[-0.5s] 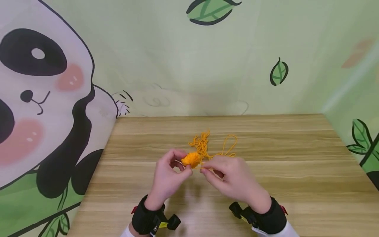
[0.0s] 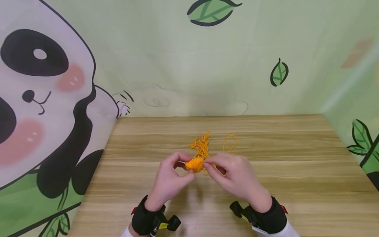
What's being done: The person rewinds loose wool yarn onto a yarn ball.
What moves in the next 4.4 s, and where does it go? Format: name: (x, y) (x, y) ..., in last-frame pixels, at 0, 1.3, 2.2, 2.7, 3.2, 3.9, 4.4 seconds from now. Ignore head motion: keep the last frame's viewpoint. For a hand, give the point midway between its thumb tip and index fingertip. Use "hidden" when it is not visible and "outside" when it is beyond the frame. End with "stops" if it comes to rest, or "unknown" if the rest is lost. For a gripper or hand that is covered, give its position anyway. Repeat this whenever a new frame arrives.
orange yarn ball: (195, 165) (197, 169) (187, 155) (196, 167) (200, 176) (193, 165) (187, 154)
loose orange yarn: (203, 147) (202, 147) (211, 158) (211, 168) (212, 170) (214, 155) (213, 161)
left hand: (190, 163) (189, 167) (182, 155) (191, 165) (193, 174) (187, 163) (182, 154)
right hand: (202, 162) (198, 162) (193, 181) (203, 161) (203, 159) (196, 170) (191, 179)

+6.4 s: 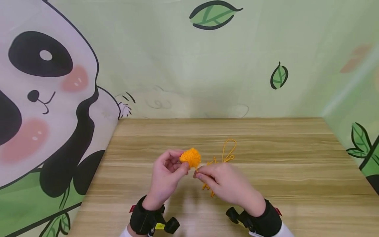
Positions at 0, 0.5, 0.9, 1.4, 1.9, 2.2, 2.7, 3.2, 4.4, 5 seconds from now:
orange yarn ball: (191, 158) (190, 159) (200, 175) (198, 175) (185, 153) (186, 153) (202, 175) (199, 172) (203, 174) (204, 174)
loose orange yarn: (220, 161) (220, 161) (216, 184) (215, 186) (222, 161) (220, 162) (216, 183) (215, 184) (218, 186) (218, 181)
left hand: (185, 157) (185, 159) (193, 171) (190, 171) (181, 153) (182, 154) (195, 173) (191, 171) (197, 173) (204, 168)
right hand: (194, 174) (196, 177) (203, 160) (199, 161) (194, 178) (196, 182) (204, 160) (201, 159) (201, 162) (204, 155)

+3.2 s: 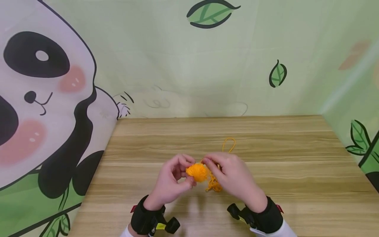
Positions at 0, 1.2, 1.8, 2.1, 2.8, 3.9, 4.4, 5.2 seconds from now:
orange yarn ball: (198, 172) (202, 173) (203, 174) (190, 157) (188, 154) (199, 163) (186, 151) (203, 172)
loose orange yarn: (214, 183) (217, 185) (217, 180) (216, 178) (227, 155) (217, 181) (226, 156) (218, 183)
left hand: (190, 171) (196, 173) (203, 168) (189, 154) (188, 151) (195, 158) (184, 150) (201, 168)
right hand: (200, 159) (200, 161) (203, 154) (203, 152) (193, 167) (201, 155) (192, 172) (202, 159)

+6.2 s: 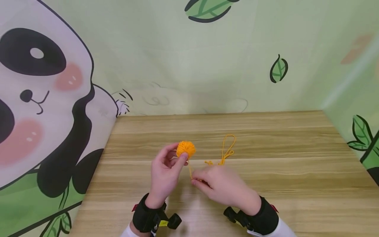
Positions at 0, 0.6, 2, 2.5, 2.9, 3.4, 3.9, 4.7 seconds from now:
orange yarn ball: (186, 149) (196, 160) (189, 152) (192, 155) (196, 162) (199, 167) (194, 159) (190, 154)
loose orange yarn: (223, 159) (215, 184) (228, 153) (227, 154) (220, 188) (221, 186) (220, 193) (222, 173)
left hand: (183, 148) (194, 157) (186, 149) (190, 152) (194, 157) (197, 161) (190, 154) (189, 151)
right hand: (192, 178) (201, 161) (193, 171) (196, 170) (203, 156) (205, 153) (195, 163) (199, 165)

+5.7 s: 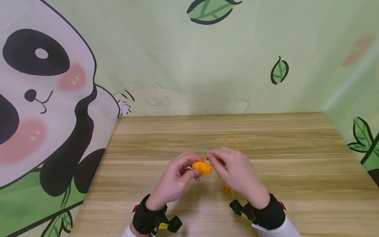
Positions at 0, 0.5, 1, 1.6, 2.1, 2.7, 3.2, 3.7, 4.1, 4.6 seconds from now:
orange yarn ball: (202, 168) (191, 153) (192, 157) (198, 167) (201, 170) (186, 151) (195, 161) (198, 167) (202, 173) (187, 152)
loose orange yarn: (227, 188) (228, 154) (228, 153) (224, 172) (223, 185) (227, 154) (220, 184) (222, 186) (222, 187) (227, 154)
left hand: (199, 163) (187, 150) (190, 155) (195, 163) (196, 163) (184, 149) (193, 158) (195, 164) (199, 168) (182, 149)
right hand: (204, 155) (196, 168) (202, 168) (205, 157) (201, 157) (195, 173) (204, 159) (206, 156) (203, 156) (194, 173)

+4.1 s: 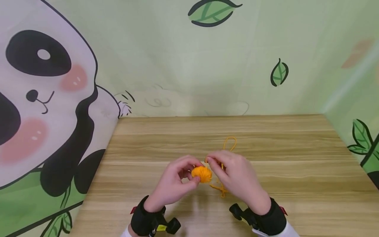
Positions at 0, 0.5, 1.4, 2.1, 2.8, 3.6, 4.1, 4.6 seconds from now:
orange yarn ball: (202, 174) (187, 153) (199, 167) (201, 173) (196, 162) (190, 159) (189, 155) (202, 171)
loose orange yarn: (222, 188) (227, 155) (221, 177) (221, 187) (228, 155) (228, 154) (227, 155) (227, 169)
left hand: (199, 168) (182, 150) (195, 167) (194, 170) (192, 161) (186, 156) (184, 154) (195, 169)
right hand: (204, 157) (194, 174) (201, 168) (202, 161) (200, 171) (195, 165) (194, 172) (204, 158)

